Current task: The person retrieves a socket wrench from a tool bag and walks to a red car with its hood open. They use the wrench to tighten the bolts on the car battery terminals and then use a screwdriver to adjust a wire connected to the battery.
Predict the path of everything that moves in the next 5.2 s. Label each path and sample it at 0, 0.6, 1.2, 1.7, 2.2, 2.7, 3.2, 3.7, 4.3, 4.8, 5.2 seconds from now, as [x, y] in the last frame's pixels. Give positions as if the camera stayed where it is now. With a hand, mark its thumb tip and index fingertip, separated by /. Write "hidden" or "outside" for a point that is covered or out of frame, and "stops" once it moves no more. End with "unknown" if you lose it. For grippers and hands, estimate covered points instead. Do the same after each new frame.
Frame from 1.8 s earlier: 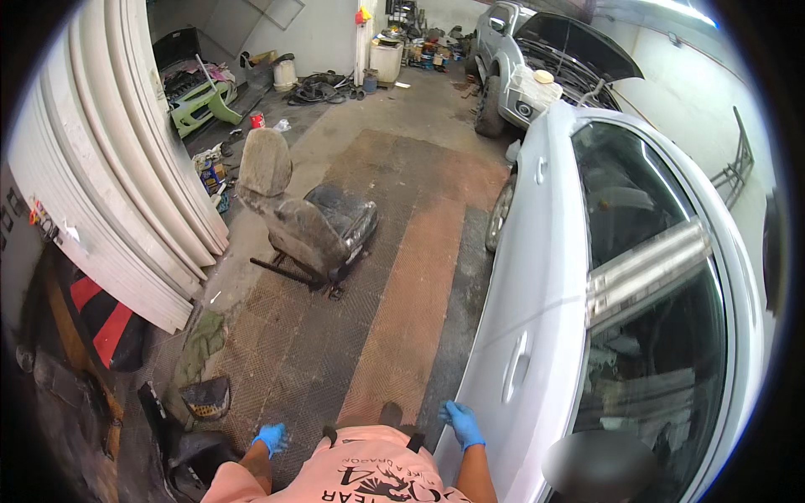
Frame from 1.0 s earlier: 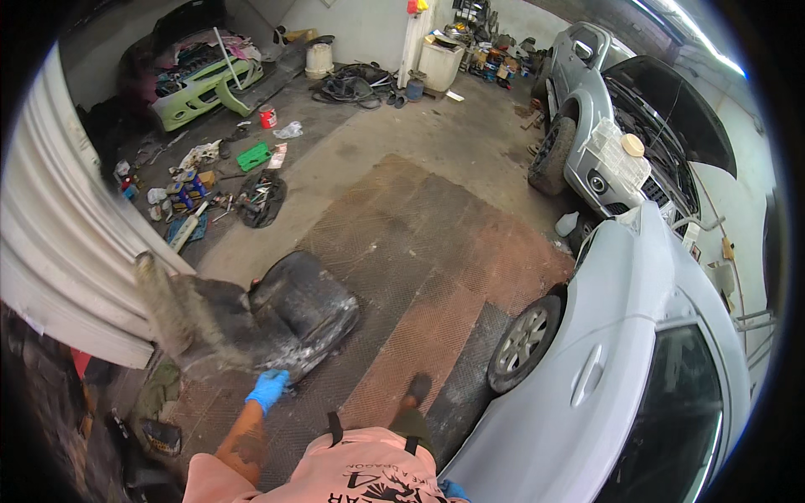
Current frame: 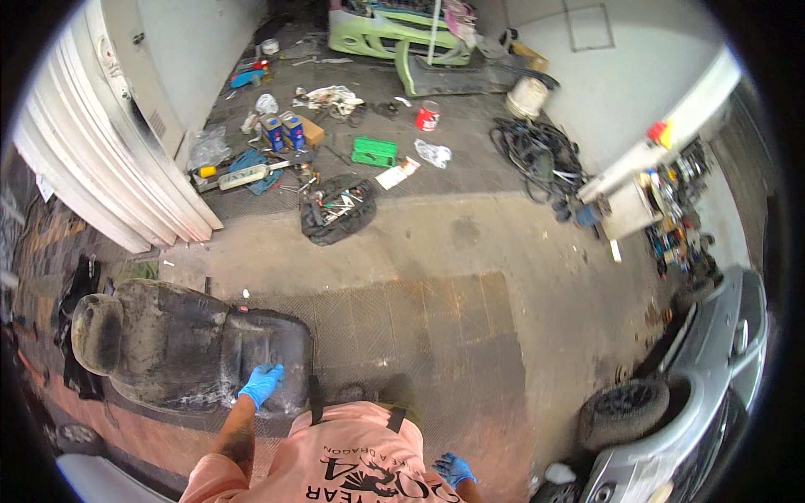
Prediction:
ratchet wrench with blue handle: hidden hidden hidden hidden hidden hidden hidden hidden hidden [349, 204] [347, 162]
chrome deep socket: hidden hidden hidden hidden hidden [272, 167] [272, 167] [289, 162] [304, 168] [310, 175] [316, 176]
left hand: [280, 367]/[282, 372] [283, 310]/[282, 318] [331, 216]/[335, 219] [345, 193]/[348, 196] [286, 177]/[280, 169] [278, 184]/[277, 179] [269, 179]/[265, 176] [286, 161]/[292, 163] [306, 163]/[304, 171] [315, 172]/[313, 177] [328, 177]/[331, 184]
right hand: [448, 452]/[439, 454] [477, 233]/[473, 237] [364, 194]/[363, 200] [374, 181]/[374, 185] [324, 185]/[321, 176] [321, 194]/[317, 187] [318, 188]/[313, 180] [361, 203]/[364, 206] [358, 192]/[357, 193] [353, 205]/[352, 201] [347, 163]/[347, 161]

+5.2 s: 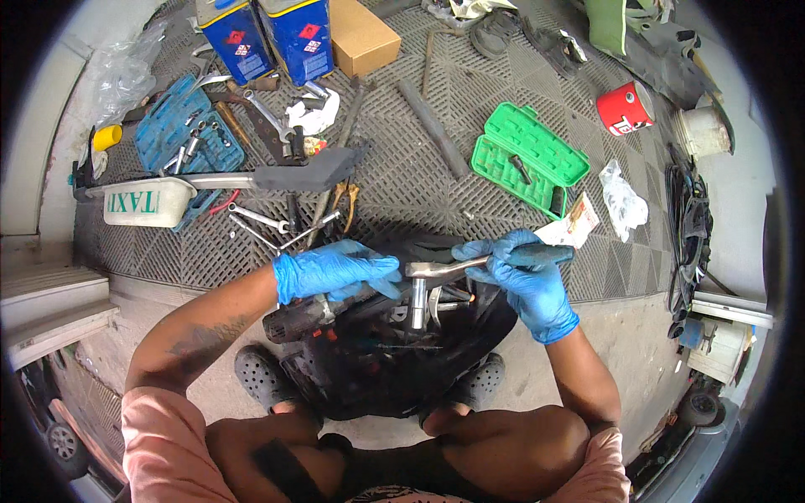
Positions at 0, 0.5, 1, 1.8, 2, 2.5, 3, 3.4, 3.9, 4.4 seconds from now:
ratchet wrench with blue handle: [491, 260] [454, 297] [447, 302] [439, 295] [436, 300] [424, 323] [435, 310] [430, 289] [418, 281] [490, 305]
chrome deep socket: [341, 248] [373, 267] [416, 302] [411, 288] [399, 298] [396, 320] [407, 309] [406, 296] [397, 291] hidden
chrome deep socket: [419, 306] [369, 307] hidden hidden hidden hidden hidden [255, 200] stops
left hand: [389, 268]/[392, 286] [403, 286]/[403, 287] [406, 328]/[400, 320] [383, 291]/[386, 275] [370, 285]/[344, 256] [273, 233]/[279, 214] [273, 226]/[275, 209] [248, 249]/[235, 227] [235, 271]/[218, 245] [260, 243]/[253, 240]
right hand: [492, 265]/[495, 252] [525, 369]/[452, 298] [452, 274]/[410, 310] [447, 264]/[414, 299] [428, 301]/[426, 318] [412, 339]/[423, 329] [423, 328]/[424, 311] [414, 306]/[407, 294] [399, 294]/[393, 285] [438, 354]/[453, 348]

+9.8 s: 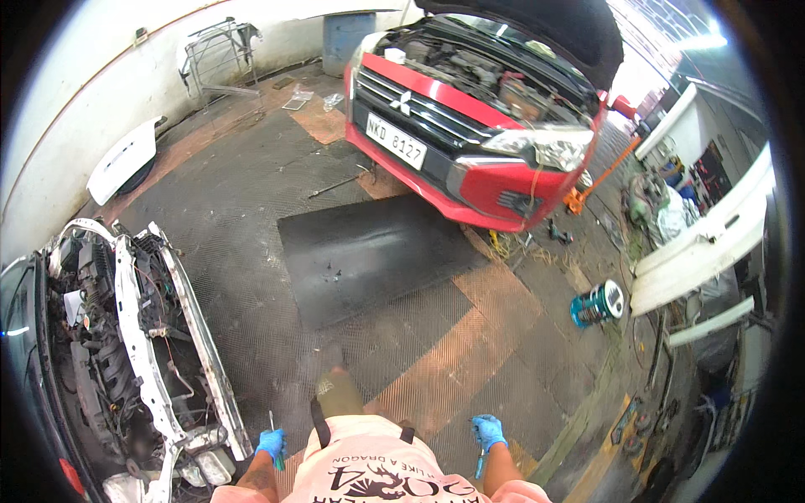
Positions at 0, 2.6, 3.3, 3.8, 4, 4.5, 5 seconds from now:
ratchet wrench with blue handle: [482, 458] hidden [495, 269] [484, 138] [492, 119] [521, 95] [543, 104]
chrome deep socket: hidden hidden [485, 263] [471, 137] [477, 118] [509, 97] hidden
green-handled screwdriver: [273, 435] [335, 231] [333, 225] [377, 94] [438, 79] [465, 108] [460, 100]
left hand: [283, 433]/[286, 436] [346, 222]/[342, 233] [345, 208]/[346, 218] [381, 87]/[380, 91] [438, 76]/[442, 72] [471, 107]/[474, 105] [461, 90]/[460, 86]
right hand: [473, 419]/[474, 419] [457, 335]/[458, 336] [492, 260]/[487, 264] [472, 135]/[474, 140] [479, 117]/[481, 120] [510, 96]/[513, 99] [530, 89]/[530, 94]

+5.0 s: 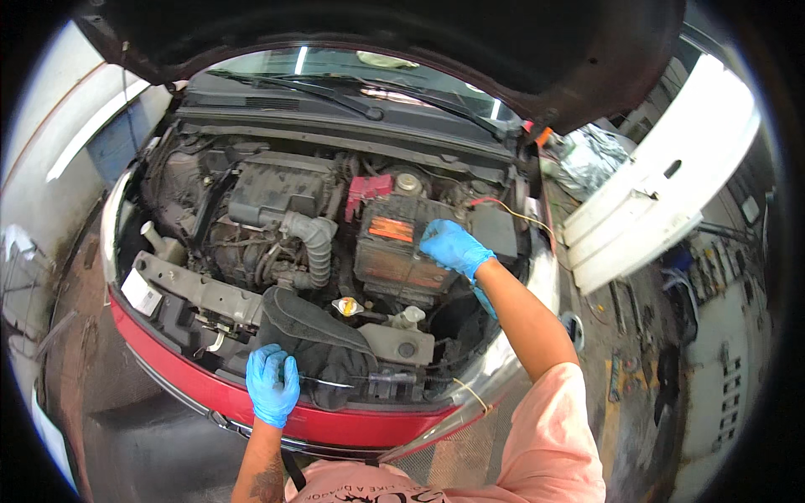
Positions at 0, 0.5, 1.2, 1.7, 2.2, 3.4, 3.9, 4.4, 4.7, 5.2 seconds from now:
ratchet wrench with blue handle: [468, 278] [442, 281] [447, 237] [359, 283] [409, 294] [446, 215] [405, 248] [450, 275] [441, 246] [423, 373]
left hand: [290, 360]/[284, 356] [284, 354]/[277, 357] [316, 346]/[303, 339] [364, 274]/[353, 253] [388, 262]/[387, 253] [411, 251]/[410, 245] [408, 261]/[410, 245] [406, 255]/[411, 247] [414, 251]/[412, 246] [416, 249]/[414, 241]
right hand: [427, 243]/[427, 245] [403, 235]/[406, 241] [390, 235]/[377, 221] [353, 260]/[334, 241] [405, 268]/[403, 264] [420, 238]/[415, 233] [421, 257]/[421, 252] [407, 238]/[411, 256] [421, 225]/[416, 236] [391, 402]/[385, 397]

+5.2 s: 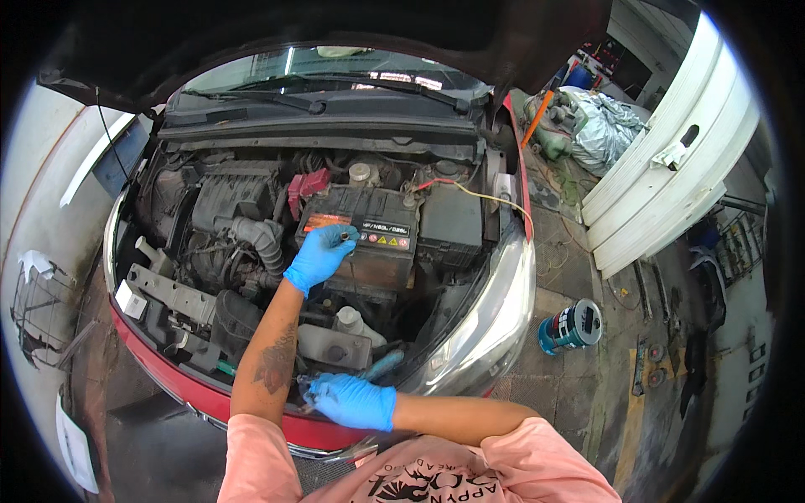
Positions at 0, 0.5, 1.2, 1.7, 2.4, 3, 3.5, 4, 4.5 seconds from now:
ratchet wrench with blue handle: [358, 379] [314, 396] hidden hidden hidden hidden hidden hidden hidden
chrome deep socket: [345, 236] [350, 235] hidden hidden hidden hidden hidden [364, 239] hidden
left hand: [355, 243]/[356, 234] [361, 241]/[354, 235] [370, 256]/[351, 246] [362, 255]/[358, 255] [365, 254]/[359, 255] [364, 254]/[359, 256] [363, 254]/[357, 258] [370, 255]/[362, 259] [375, 249]/[376, 250]
right hand: [318, 405]/[316, 399] [312, 407]/[309, 398] [350, 238]/[355, 232] [353, 252]/[357, 239] [355, 244]/[360, 237] [358, 252]/[357, 245] [363, 239]/[358, 242] [364, 228]/[362, 233] [361, 231]/[369, 222]

